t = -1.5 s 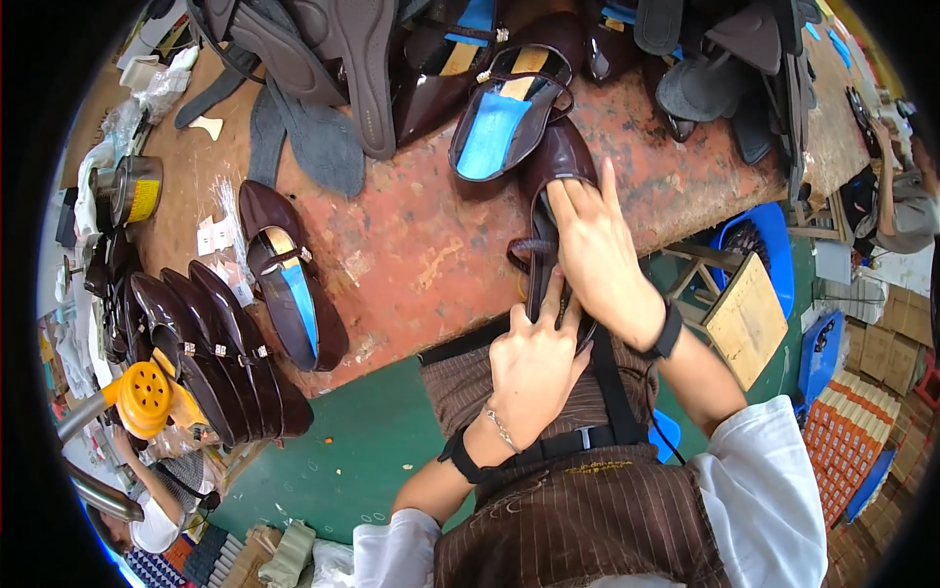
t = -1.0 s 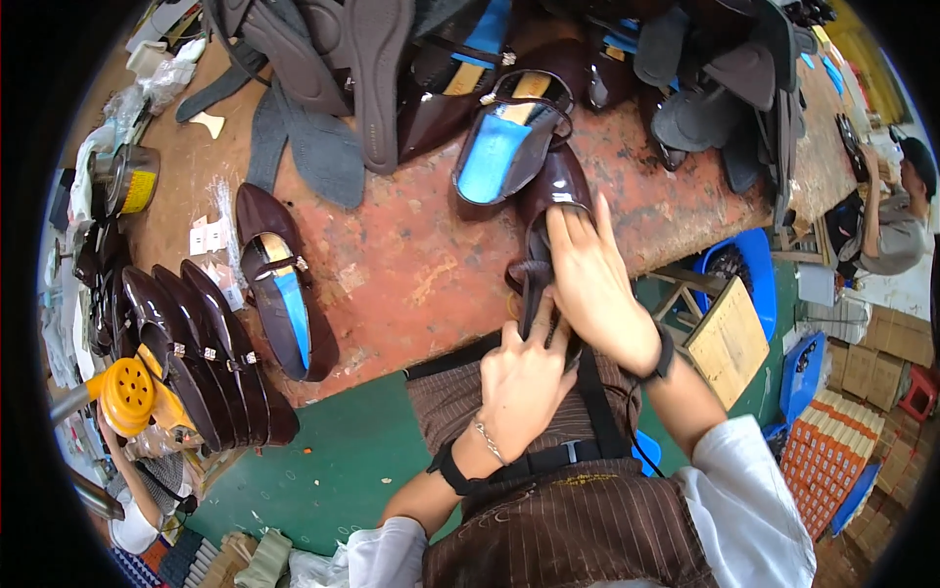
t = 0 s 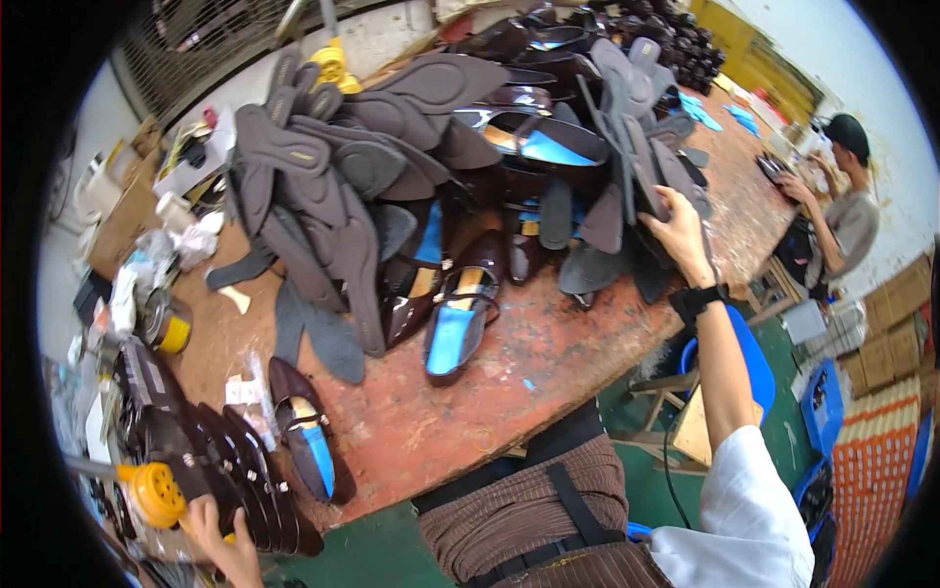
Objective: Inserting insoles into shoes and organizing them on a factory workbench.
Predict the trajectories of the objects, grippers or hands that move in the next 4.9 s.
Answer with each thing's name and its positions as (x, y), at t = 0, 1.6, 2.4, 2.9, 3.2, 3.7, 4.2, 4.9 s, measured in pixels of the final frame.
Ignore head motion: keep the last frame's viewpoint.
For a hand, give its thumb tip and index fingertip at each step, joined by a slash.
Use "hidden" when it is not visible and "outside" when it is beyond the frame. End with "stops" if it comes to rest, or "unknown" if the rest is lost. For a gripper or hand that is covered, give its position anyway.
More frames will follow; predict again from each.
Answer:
glossy brown strap shoe: (173, 434) (183, 483) stops
glossy brown strap shoe: (308, 431) (308, 431) (472, 426) (443, 438) (432, 435) (427, 431) (434, 441) (478, 436)
brown padded insole: (639, 162) (646, 225) (630, 331) (514, 385) (472, 417) (450, 437) (440, 440) (477, 433)
left hand: (241, 521)/(210, 501) (313, 494)/(265, 497) (434, 495)/(434, 489) (442, 496)/(353, 456) (443, 505)/(332, 476) (447, 511)/(333, 482) (410, 484)/(393, 460) (499, 470)/(448, 437)
right hand: (643, 216)/(657, 188) (671, 221)/(650, 217) (660, 307)/(635, 283) (542, 416)/(520, 374) (470, 464)/(457, 460) (450, 480)/(426, 471) (437, 493)/(405, 492) (495, 387)/(498, 334)

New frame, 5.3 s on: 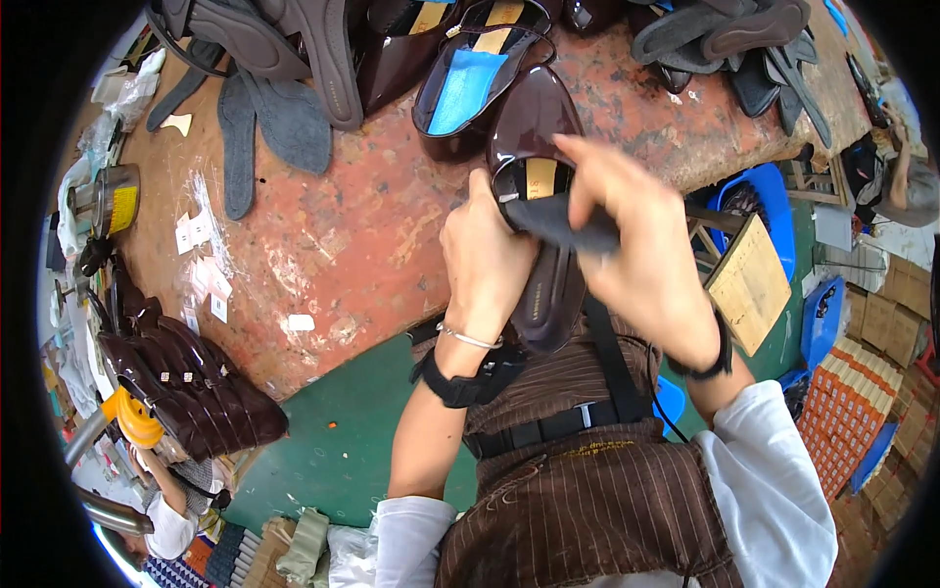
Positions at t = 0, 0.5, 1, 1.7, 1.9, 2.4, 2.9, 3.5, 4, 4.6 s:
glossy brown strap shoe: (536, 198) (543, 188) (559, 174) (570, 174) (549, 173) (279, 328) (245, 352) stops
glossy brown strap shoe: hidden hidden hidden hidden hidden hidden hidden hidden (460, 240) (443, 263)
brown padded insole: (555, 250) (554, 229) (554, 224) (562, 228) (551, 250) (279, 358) (240, 363) stops
brown padded insole: hidden hidden hidden hidden hidden hidden (764, 53) (821, 134) (773, 102) (528, 210)
left hand: (535, 212)/(496, 191) (597, 324)/(523, 226) (579, 303)/(514, 201) (576, 306)/(521, 198) (564, 299)/(512, 198) (338, 440)/(281, 402) (373, 210)/(354, 168) unknown
right hand: (587, 223)/(586, 202) (571, 195)/(528, 141) (571, 205)/(564, 136) (547, 174)/(554, 123) (539, 155)/(543, 149) (747, 63)/(745, 21) (770, 57)/(772, 39) (847, 103)/(823, 64) (783, 136)/(742, 78) (528, 273)/(490, 255)

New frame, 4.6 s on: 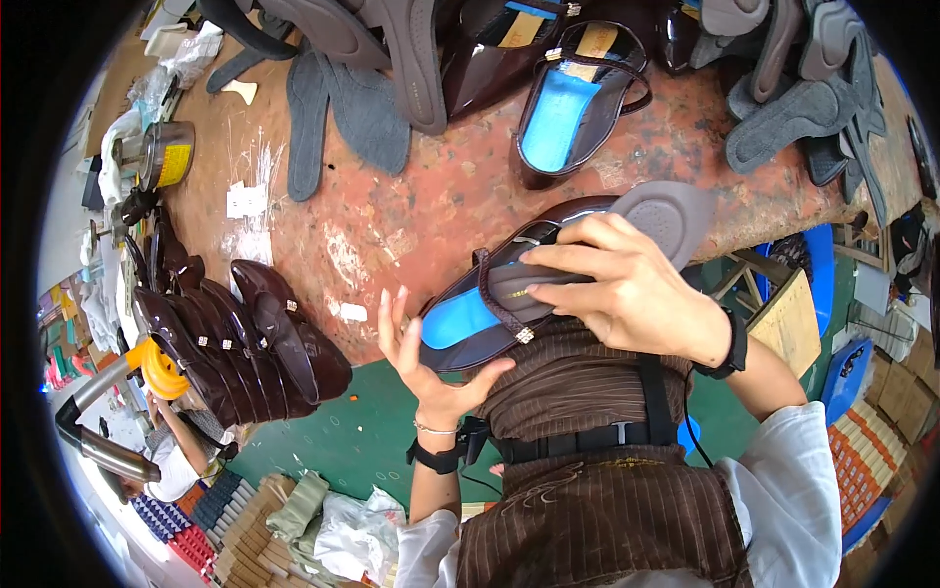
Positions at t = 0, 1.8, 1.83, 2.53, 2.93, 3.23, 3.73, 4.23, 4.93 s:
glossy brown strap shoe: (507, 287) (527, 293) (528, 291) (643, 207) (645, 194) (647, 191) (641, 185) stops
brown padded insole: (595, 250) (540, 289) (542, 287) (642, 260) (626, 217) (629, 220) (619, 213) (625, 196) (612, 243)
left hand: (509, 361)/(435, 312) (453, 339)/(436, 322) (454, 340)/(436, 322) (607, 322)/(623, 276) (593, 319)/(615, 279) (607, 323)/(627, 268) (608, 311)/(621, 276) (607, 315)/(624, 267) (612, 319)/(629, 269)
right hand: (584, 308)/(553, 287) (543, 333)/(514, 314) (542, 334)/(515, 315) (667, 297)/(657, 233) (639, 228)/(641, 168) (656, 249)/(641, 183) (648, 189)/(639, 133) (651, 232)/(662, 159) (623, 187)/(627, 155)

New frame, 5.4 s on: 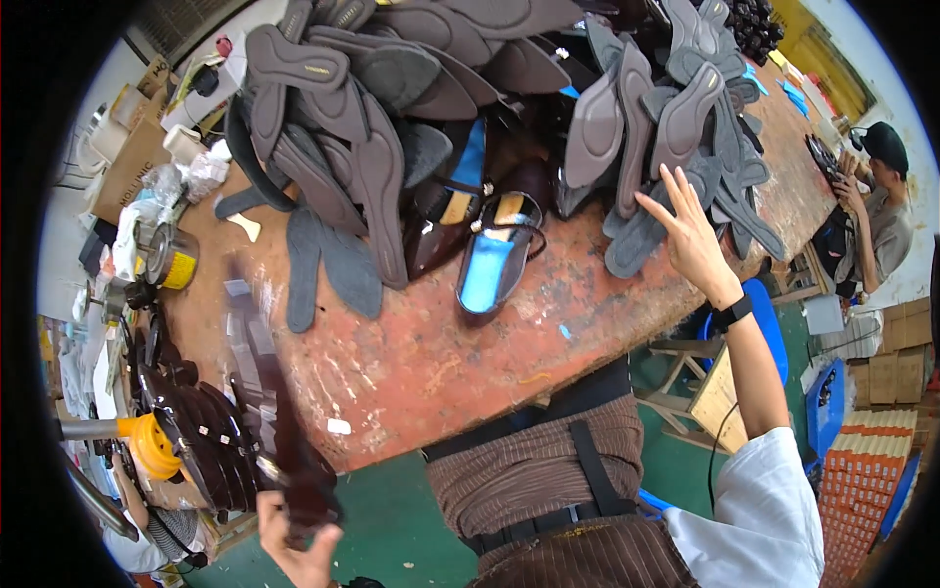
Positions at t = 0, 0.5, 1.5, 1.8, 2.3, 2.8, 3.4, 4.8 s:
glossy brown strap shoe: (273, 404) (258, 419) (270, 438) stops
glossy brown strap shoe: hidden (562, 76) (562, 76) (509, 81) (397, 258) (482, 369) (473, 365) (539, 337)
brown padded insole: (279, 434) (260, 432) (269, 452) stops
brown padded insole: hidden (756, 184) (657, 349) (671, 342) (675, 308) (580, 341) (497, 373) (539, 357)
left hand: (331, 530)/(270, 493) (297, 463)/(273, 465) (540, 146)/(565, 97) (485, 107)/(452, 95) (347, 398)/(329, 385) (448, 436)/(415, 382) (470, 450)/(379, 385) (570, 432)/(560, 399)
right hand: (681, 231)/(652, 195) (743, 180)/(749, 156) (679, 341)/(630, 308) (705, 309)/(656, 300) (715, 276)/(664, 263) (564, 373)/(545, 360) (480, 412)/(462, 402) (549, 352)/(530, 320)

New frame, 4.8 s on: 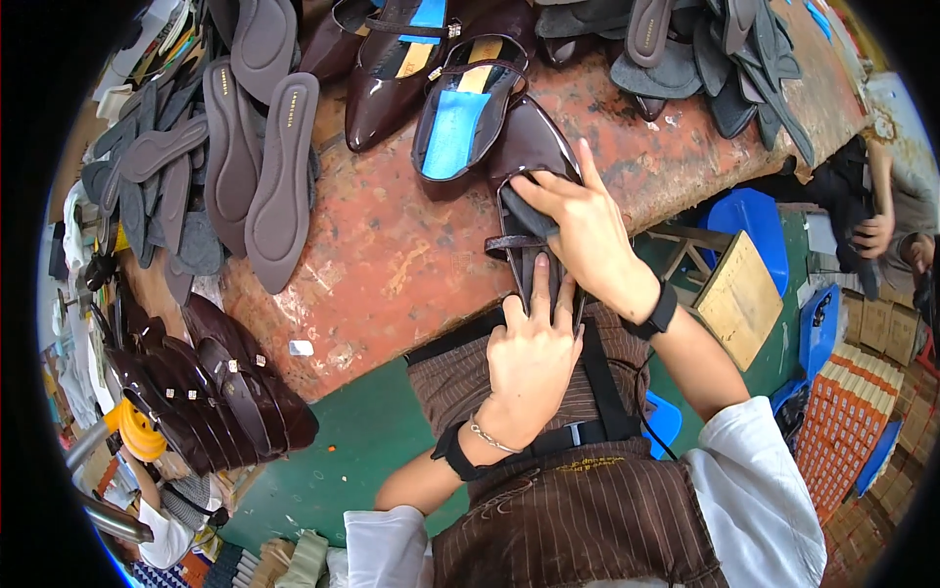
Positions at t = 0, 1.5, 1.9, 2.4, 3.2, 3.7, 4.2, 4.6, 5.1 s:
glossy brown strap shoe: (535, 209) (530, 203) (231, 288) (196, 359) (221, 358) (210, 377) stops
glossy brown strap shoe: outside outside outside outside outside outside outside outside (448, 272)
brown padded insole: (535, 235) (522, 266) (256, 334) (228, 397) (233, 376) (216, 391) stops
brown padded insole: hidden hidden outside outside outside outside (822, 53) (767, 191) (693, 199)
left hand: (574, 329)/(561, 288) (553, 340)/(546, 301) (316, 444)/(305, 435) (285, 444)/(277, 483) (275, 422)/(242, 437) (275, 422)/(243, 425) outside outside (393, 378)/(397, 363)
right hand: (548, 229)/(522, 187) (522, 216)/(515, 201) outside/(691, 3) (650, 2)/(675, 2) (633, 1)/outside outside (831, 70)/(852, 69) (789, 183)/(777, 194) (702, 206)/(668, 178)

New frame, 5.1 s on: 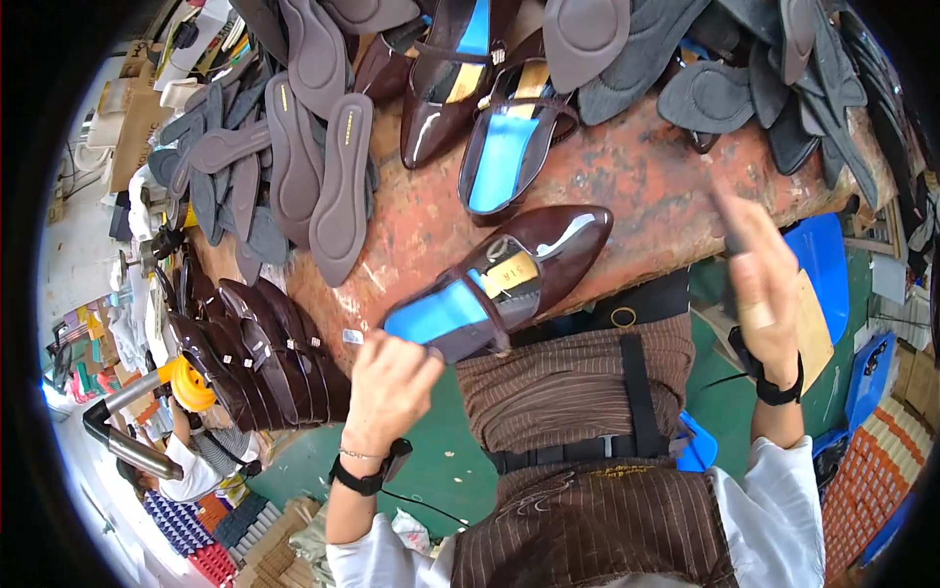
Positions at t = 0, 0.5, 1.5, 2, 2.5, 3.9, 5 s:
glossy brown strap shoe: (496, 287) (479, 309) (486, 309) (521, 300) (575, 242) (215, 313) (188, 366)
brown padded insole: (730, 250) (527, 292) (491, 307) (503, 311) (559, 279) (230, 357) (201, 390)
brown padded insole: (585, 32) (585, 32) (585, 32) (585, 32) (585, 32) (611, 6) (732, 231)
dark grey insole: (639, 59) (639, 59) (639, 59) (639, 59) (639, 59) (639, 59) (558, 56)
left hand: (431, 375)/(435, 364) (465, 382)/(352, 316) (420, 340)/(419, 322) (527, 386)/(502, 334) (590, 368)/(587, 326) (290, 438)/(271, 426) outside
right hand: (736, 259)/(709, 225) (495, 344)/(483, 329) (466, 355)/(431, 333) (569, 201)/(590, 146) (585, 270)/(578, 220) outside (775, 127)/(743, 116)

